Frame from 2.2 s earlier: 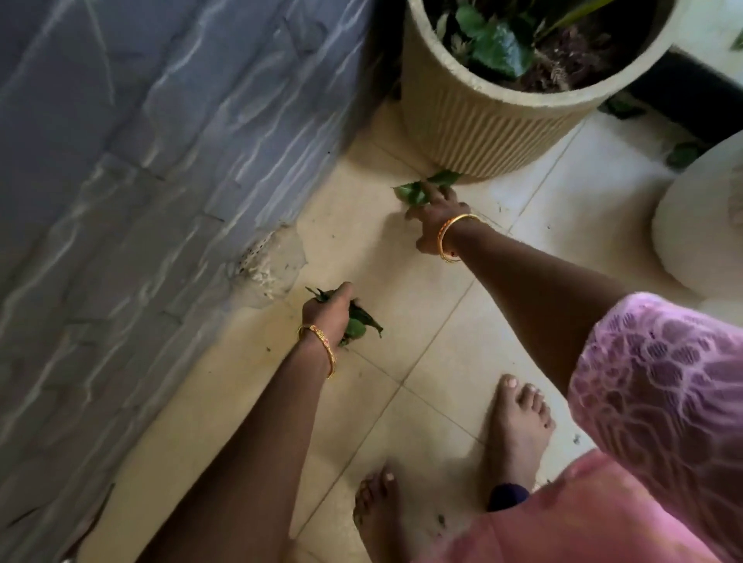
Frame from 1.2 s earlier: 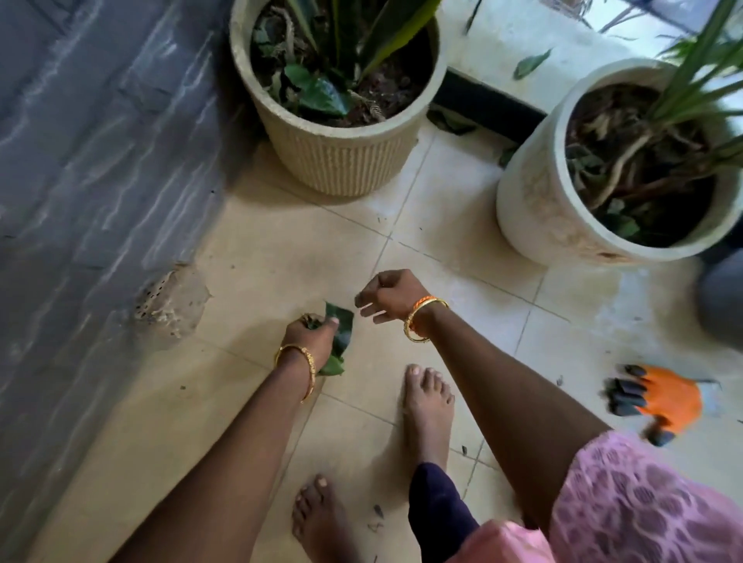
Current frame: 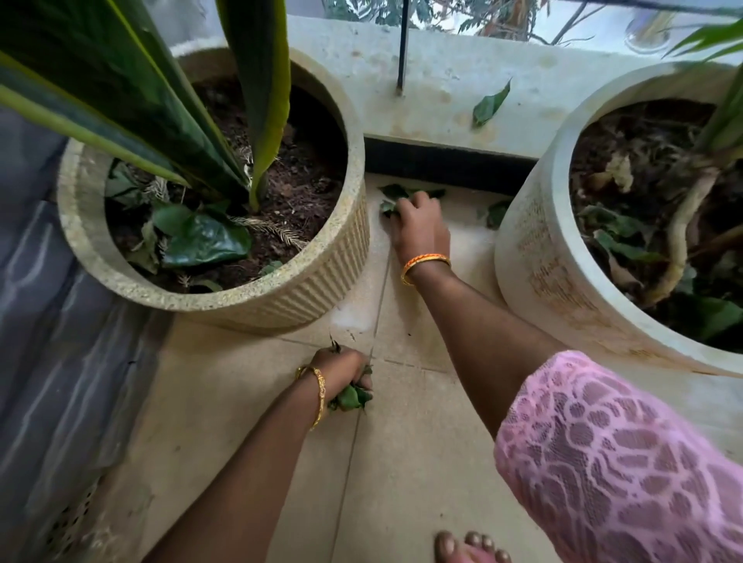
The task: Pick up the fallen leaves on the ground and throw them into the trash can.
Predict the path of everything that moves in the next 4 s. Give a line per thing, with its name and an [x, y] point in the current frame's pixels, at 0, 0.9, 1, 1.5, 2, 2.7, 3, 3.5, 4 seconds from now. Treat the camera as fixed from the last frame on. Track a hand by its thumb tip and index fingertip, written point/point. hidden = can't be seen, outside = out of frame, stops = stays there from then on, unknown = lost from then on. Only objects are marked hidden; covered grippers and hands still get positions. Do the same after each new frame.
bunch of green leaves: [348, 390] [385, 347] [384, 351] [368, 373] [359, 354] [367, 371] [360, 358] [365, 405] outside
pointed green leaf: [490, 106] [490, 106] [490, 106] [490, 106] [463, 117] hidden hidden hidden hidden
small dark green leaf: [497, 214] [497, 214] [497, 214] [497, 214] [497, 214] [497, 214] [495, 214] [430, 286] hidden
left hand: [357, 376]/[373, 371] [399, 298]/[405, 307] [386, 301]/[388, 320] [378, 330]/[360, 350] [367, 308]/[367, 337] [381, 345]/[380, 361] [371, 335]/[373, 352] [376, 375]/[375, 393] [377, 529]/[379, 553]
right hand: [401, 218]/[401, 207] [404, 315]/[391, 305] [409, 318]/[396, 309] [440, 147]/[445, 90] [445, 171]/[452, 143] [421, 234]/[433, 216] [444, 227]/[476, 207] [442, 312]/[430, 297] outside/[418, 507]

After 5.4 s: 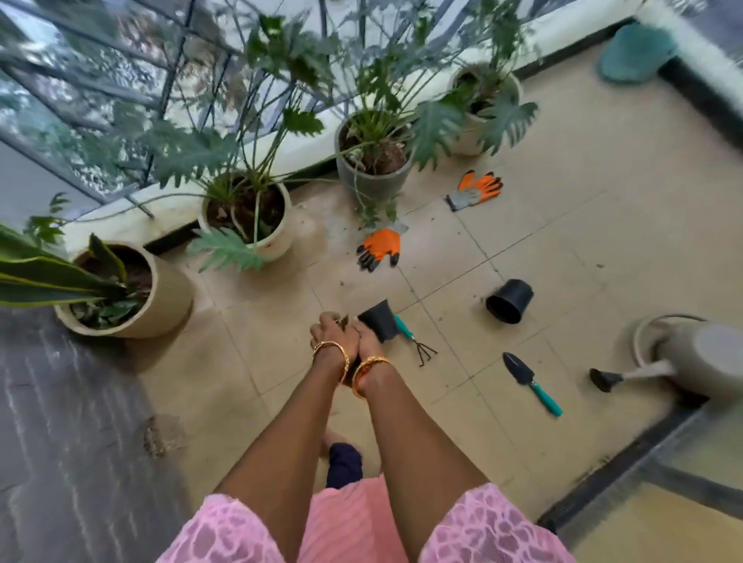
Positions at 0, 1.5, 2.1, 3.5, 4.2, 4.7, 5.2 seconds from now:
bunch of green leaves: [347, 334] outside outside outside outside outside outside
left hand: [353, 324]/[341, 320] outside outside outside outside outside outside
right hand: [352, 322]/[337, 335] outside outside outside outside outside outside

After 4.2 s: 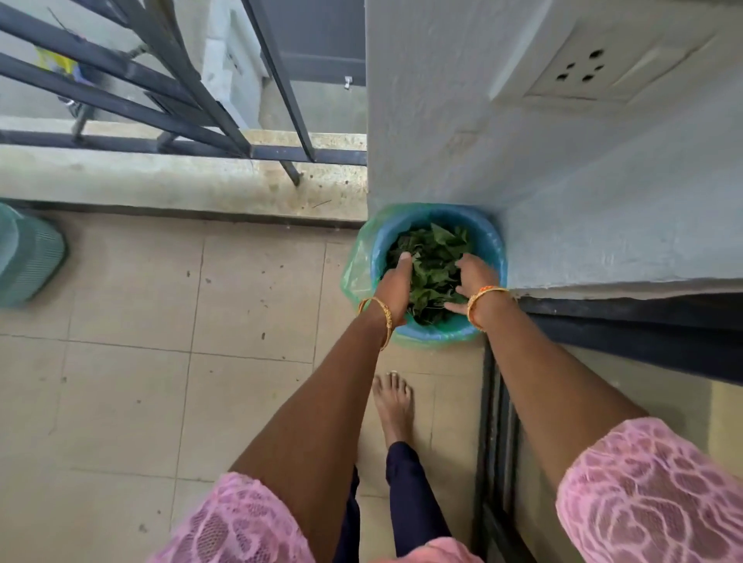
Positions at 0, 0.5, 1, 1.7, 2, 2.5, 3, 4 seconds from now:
bunch of green leaves: [432, 276] [425, 278] [415, 293] hidden hidden hidden hidden hidden
left hand: [405, 256]/[425, 274] [386, 288]/[388, 302] [296, 438]/[287, 433] outside outside outside unknown
right hand: [458, 267]/[455, 264] [437, 303]/[437, 267] [345, 427]/[344, 394] outside outside outside unknown

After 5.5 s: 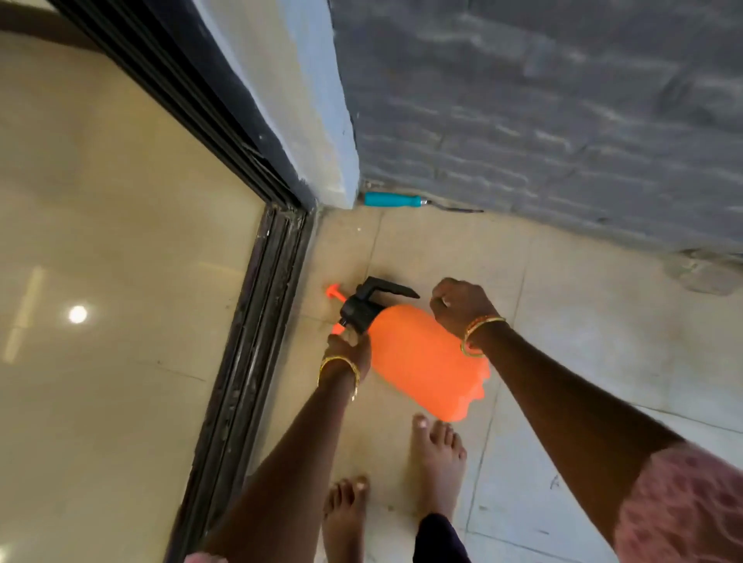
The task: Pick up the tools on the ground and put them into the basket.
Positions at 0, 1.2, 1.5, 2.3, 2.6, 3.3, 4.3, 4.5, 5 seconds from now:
orange pump spray bottle: [416, 354] outside outside hidden hidden hidden hidden hidden outside
left hand: [365, 333]/[347, 345] outside outside outside outside outside unknown
right hand: [434, 301]/[435, 299] outside outside outside outside outside outside outside outside

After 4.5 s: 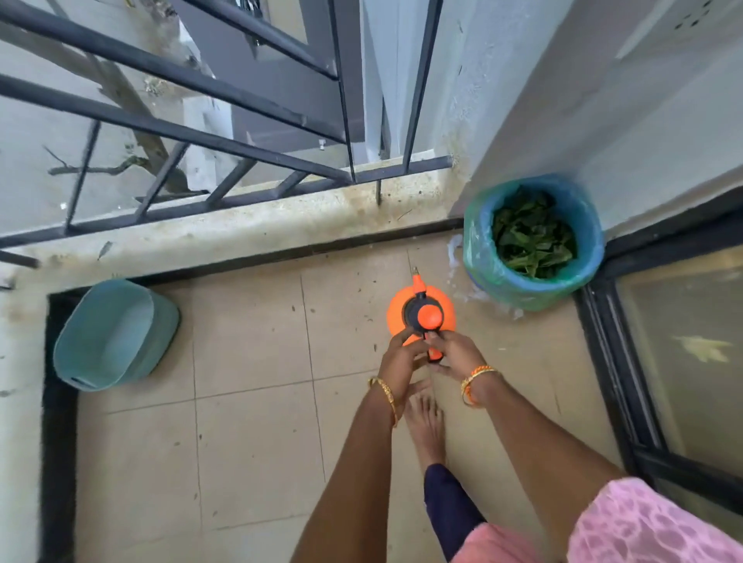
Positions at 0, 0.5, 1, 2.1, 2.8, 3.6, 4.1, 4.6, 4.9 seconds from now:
orange pump spray bottle: [420, 316] [426, 259] [417, 259] stops
left hand: [437, 343]/[428, 324] [445, 277]/[441, 267] [433, 285]/[431, 276] outside outside outside outside outside outside
right hand: [427, 329]/[423, 337] [434, 260]/[430, 268] [426, 260]/[423, 269] outside outside outside outside outside outside

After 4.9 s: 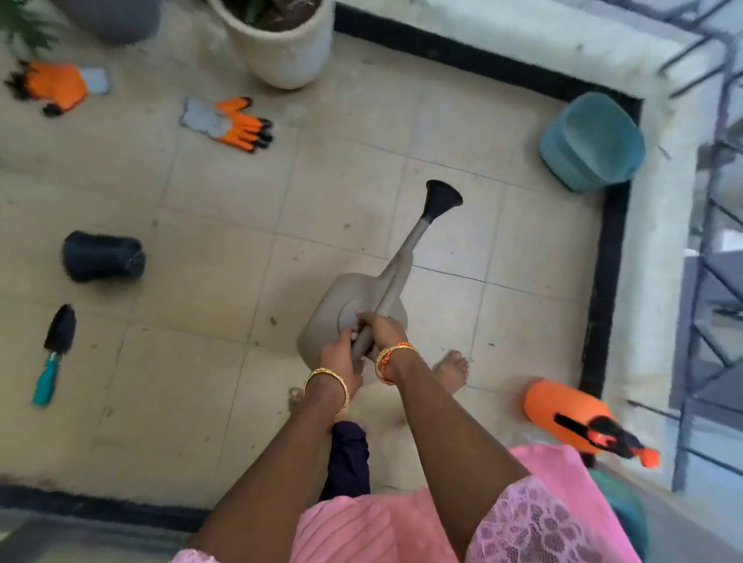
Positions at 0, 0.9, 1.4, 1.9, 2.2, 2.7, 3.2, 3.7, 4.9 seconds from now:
gray watering can: [353, 322] [585, 251] [623, 278] [616, 285] [613, 279] [609, 283] [601, 280] [601, 280] hidden
left hand: [361, 359]/[356, 335] [578, 233]/[584, 233] [624, 238]/[627, 249] [629, 240]/[631, 255] [626, 237]/[630, 248] [622, 242]/[630, 256] [616, 270]/[660, 258] [561, 302]/[576, 270] [132, 440]/[86, 409]
right hand: [351, 318]/[355, 324] [620, 336]/[626, 312] [623, 330]/[627, 325] [617, 335]/[612, 332] [618, 332]/[615, 328] [620, 337]/[618, 334] [623, 341]/[637, 341] [582, 324]/[591, 317] [163, 375]/[172, 357]

